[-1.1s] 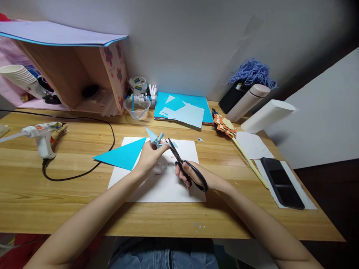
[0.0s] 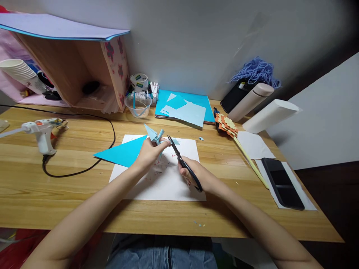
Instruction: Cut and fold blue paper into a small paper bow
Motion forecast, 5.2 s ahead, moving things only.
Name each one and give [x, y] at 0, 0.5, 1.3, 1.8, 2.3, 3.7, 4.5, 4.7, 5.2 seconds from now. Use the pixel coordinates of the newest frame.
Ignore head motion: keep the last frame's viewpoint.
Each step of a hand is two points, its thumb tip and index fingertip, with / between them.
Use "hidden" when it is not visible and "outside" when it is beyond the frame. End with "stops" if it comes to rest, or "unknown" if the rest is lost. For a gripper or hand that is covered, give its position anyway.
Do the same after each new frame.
black-handled scissors: [183, 163] [196, 148] [209, 142] [196, 144] [190, 163] [187, 163] [187, 164] [190, 163] [198, 147]
light blue paper bow: [155, 137] [167, 158] [180, 150] [167, 149] [163, 148] [161, 148] [162, 147] [159, 144] [169, 157]
left hand: [170, 141]/[168, 144] [169, 153]/[173, 151] [166, 143]/[174, 141] [176, 145]/[173, 150] [173, 145]/[169, 147] [170, 146]/[168, 148] [171, 146]/[168, 148] [166, 141]/[165, 144] [178, 158]/[177, 157]
right hand: [180, 170]/[182, 172] [186, 149]/[185, 158] [191, 144]/[198, 146] [198, 139]/[187, 154] [190, 166]/[189, 174] [188, 169]/[189, 174] [188, 170]/[188, 175] [191, 166]/[191, 175] [182, 156]/[187, 155]

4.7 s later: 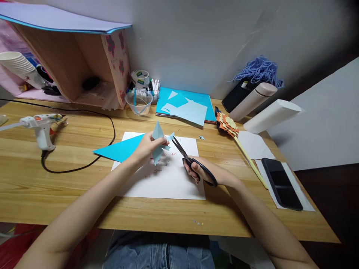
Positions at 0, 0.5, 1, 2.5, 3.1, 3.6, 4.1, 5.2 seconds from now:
black-handled scissors: [190, 161] [198, 146] [216, 135] [196, 139] stops
light blue paper bow: [159, 142] [169, 155] [168, 152] [168, 144] [180, 153] [179, 156] [178, 158] [176, 151]
left hand: [167, 139]/[166, 142] [178, 156]/[177, 155] [178, 153]/[175, 152] [173, 143]/[169, 149] [182, 154]/[180, 160] [180, 155]/[179, 160] [177, 156]/[177, 157] [181, 153]/[175, 147]
right hand: [191, 164]/[190, 173] [182, 154]/[187, 153] [200, 138]/[206, 138] [196, 144]/[197, 140] [183, 148]/[180, 146] [185, 153]/[176, 145] [187, 160]/[181, 158] [183, 156]/[183, 156]

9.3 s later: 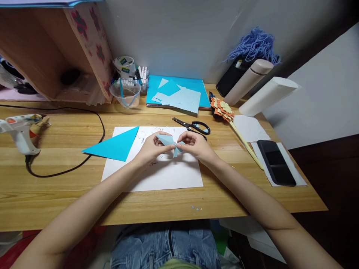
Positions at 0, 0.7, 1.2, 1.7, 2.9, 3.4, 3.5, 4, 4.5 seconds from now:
right hand: [176, 147]/[180, 142] [176, 146]/[178, 144] [176, 144]/[178, 145] [176, 144]/[178, 145] [175, 146]/[178, 151] [176, 145]/[179, 147] [176, 145]/[179, 147] [177, 141]/[178, 146] [175, 145]/[176, 146]

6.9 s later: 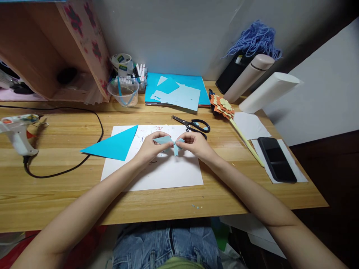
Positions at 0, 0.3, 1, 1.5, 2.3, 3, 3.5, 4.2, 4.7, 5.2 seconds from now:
light blue paper bow: [172, 143] [172, 143] [172, 143] [172, 140] [170, 138] [174, 142] [173, 141] [171, 144] [172, 151] [170, 141]
left hand: [174, 143]/[169, 139] [174, 143]/[169, 139] [174, 143]/[169, 139] [172, 141]/[167, 136] [174, 141]/[171, 134] [176, 145]/[174, 142] [175, 144]/[175, 144] [173, 143]/[172, 148] [172, 154]/[173, 153] [169, 139]/[164, 134]
right hand: [176, 144]/[176, 144] [175, 143]/[176, 145] [175, 144]/[177, 145] [176, 143]/[175, 145] [175, 138]/[175, 141] [175, 141]/[178, 139] [177, 137]/[176, 133] [180, 140]/[179, 138] [185, 162]/[177, 152] [179, 151]/[174, 151]

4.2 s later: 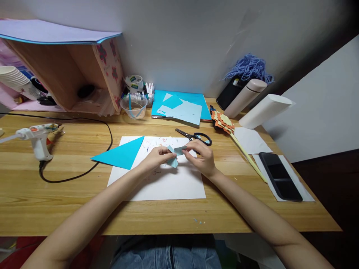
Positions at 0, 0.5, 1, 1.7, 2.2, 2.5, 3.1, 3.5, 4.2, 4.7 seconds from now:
left hand: [177, 154]/[176, 159] [176, 164]/[177, 164] [174, 151]/[169, 145] [175, 152]/[172, 150] [176, 155]/[173, 153] stops
right hand: [184, 152]/[183, 150] [189, 173]/[181, 163] [182, 162]/[178, 162] [177, 157]/[178, 160] [178, 157]/[178, 161] [179, 158]/[180, 162] [179, 158]/[181, 163] [178, 155]/[180, 161] [176, 157]/[182, 160] [180, 157]/[183, 156]

